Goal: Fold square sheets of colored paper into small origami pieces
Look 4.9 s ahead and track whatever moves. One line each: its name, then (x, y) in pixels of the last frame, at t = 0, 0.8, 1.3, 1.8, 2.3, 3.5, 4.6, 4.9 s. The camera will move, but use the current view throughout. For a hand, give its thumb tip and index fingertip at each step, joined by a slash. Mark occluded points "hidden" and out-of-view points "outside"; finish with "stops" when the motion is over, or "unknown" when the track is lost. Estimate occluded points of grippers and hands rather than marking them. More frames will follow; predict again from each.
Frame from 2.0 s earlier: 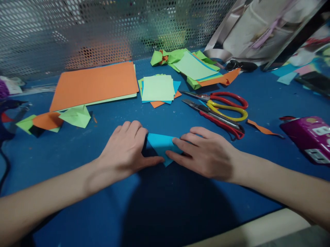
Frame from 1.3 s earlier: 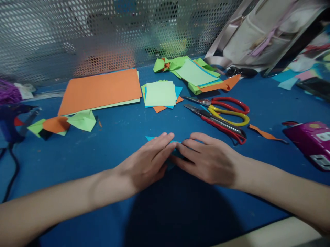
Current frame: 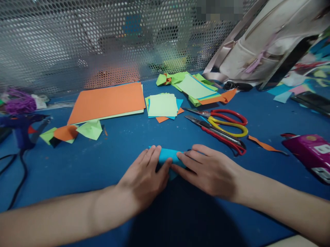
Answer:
left hand: (166, 173)/(170, 159) (165, 173)/(168, 157) (162, 170)/(169, 163) (167, 176)/(171, 165) (166, 179)/(174, 172) (171, 169)/(171, 159) (170, 172)/(158, 153) (155, 154)/(158, 144)
right hand: (185, 170)/(172, 165) (189, 169)/(181, 167) (192, 164)/(183, 161) (190, 164)/(183, 162) (202, 158)/(192, 153) (177, 195)/(172, 161) (197, 164)/(199, 151) (192, 152)/(185, 150)

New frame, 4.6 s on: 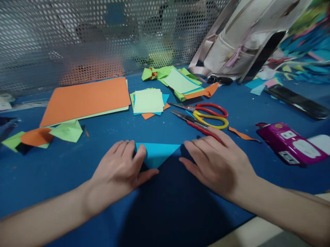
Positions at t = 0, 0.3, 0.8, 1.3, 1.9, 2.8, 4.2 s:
blue square origami paper: (156, 153) (155, 152) (155, 152) (154, 147) (162, 154) (165, 170) (154, 144)
left hand: (155, 169)/(143, 151) (140, 153)/(143, 142) (141, 151)/(145, 146) (137, 143)/(140, 140) (138, 151)/(139, 150) (155, 160)/(158, 155) (143, 144)/(143, 143)
right hand: (181, 159)/(183, 146) (176, 147)/(170, 146) (189, 131)/(176, 129) (179, 135)/(174, 134) (173, 142)/(175, 143) (172, 147)/(171, 147) (170, 136)/(170, 134)

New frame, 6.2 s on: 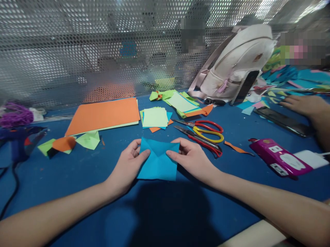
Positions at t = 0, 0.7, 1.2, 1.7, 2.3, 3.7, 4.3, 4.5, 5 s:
blue square origami paper: (158, 159) (155, 160) (160, 143) (154, 148) (157, 157) stops
left hand: (154, 149)/(151, 144) (148, 144)/(150, 139) (148, 140)/(153, 136) (148, 142)/(155, 139) (152, 145)/(159, 144) (156, 151)/(155, 142) (158, 155)/(156, 146) stops
right hand: (167, 153)/(168, 149) (165, 151)/(172, 157) (167, 145)/(173, 145) (162, 154)/(168, 155) (163, 151)/(164, 149) (165, 149)/(165, 152) (164, 150)/(167, 156) (163, 150)/(167, 156) (163, 151)/(169, 158)

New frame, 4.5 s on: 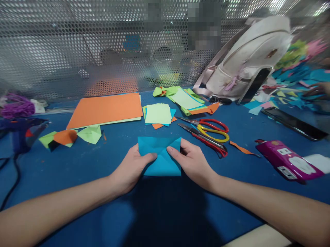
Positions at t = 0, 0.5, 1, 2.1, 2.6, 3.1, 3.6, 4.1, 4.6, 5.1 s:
blue square origami paper: (160, 156) (160, 156) (160, 156) (160, 158) (160, 159) (162, 158) (162, 160) (162, 160) stops
left hand: (161, 154)/(161, 140) (161, 154)/(161, 141) (155, 147)/(158, 137) (150, 141)/(155, 138) (150, 142)/(156, 142) (153, 141)/(157, 135) (153, 141)/(157, 140) (152, 143)/(156, 146) (155, 143)/(160, 148) (157, 142)/(160, 147)
right hand: (167, 148)/(171, 154) (167, 148)/(173, 156) (168, 149)/(176, 158) (166, 153)/(173, 164) (166, 153)/(169, 162) (171, 148)/(171, 153) (171, 147)/(174, 154) (173, 147)/(176, 153) (170, 148)/(174, 151) (173, 145)/(171, 151)

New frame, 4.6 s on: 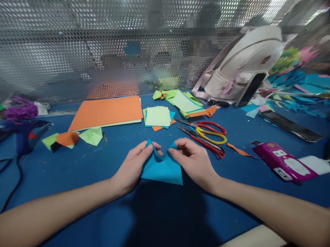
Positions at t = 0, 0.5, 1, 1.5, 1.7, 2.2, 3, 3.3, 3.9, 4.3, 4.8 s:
blue square origami paper: (162, 165) (162, 163) (164, 171) (165, 173) (165, 173) (166, 173) (165, 167) (166, 162) stops
left hand: (155, 144)/(159, 150) (157, 143)/(160, 148) (160, 149)/(160, 148) (165, 154)/(163, 157) (165, 155)/(165, 157) (168, 157)/(167, 157) (163, 166)/(170, 156) (161, 165)/(168, 159) (159, 165)/(167, 155) (162, 165)/(168, 157) (166, 160)/(165, 159)
right hand: (169, 149)/(173, 153) (171, 146)/(170, 152) (169, 150)/(168, 153) (167, 154)/(168, 156) (167, 155)/(169, 158) (168, 156)/(162, 144) (176, 153)/(166, 157) (178, 149)/(166, 147) (179, 155)/(171, 146) (171, 156)/(170, 153) (170, 157)/(170, 155)

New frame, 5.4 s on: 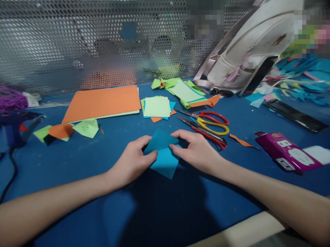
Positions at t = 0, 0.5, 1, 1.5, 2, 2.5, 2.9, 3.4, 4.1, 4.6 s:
blue square origami paper: (163, 152) (166, 158) (167, 161) (166, 166) (168, 163) (168, 152) (165, 153) (164, 155) (162, 147) (162, 145)
left hand: (157, 151)/(158, 151) (157, 153)/(161, 149) (153, 158)/(166, 151) (151, 163)/(162, 158) (156, 158)/(160, 157) (159, 149)/(157, 150) (162, 149)/(159, 145) (162, 151)/(159, 149) (160, 144)/(159, 139) (159, 141)/(159, 138)
right hand: (172, 145)/(168, 143) (171, 149)/(162, 141) (173, 150)/(160, 147) (171, 150)/(158, 149) (169, 151)/(159, 142) (170, 142)/(165, 133) (169, 144)/(163, 135) (170, 144)/(164, 135) (170, 138)/(170, 132) (169, 140)/(173, 136)

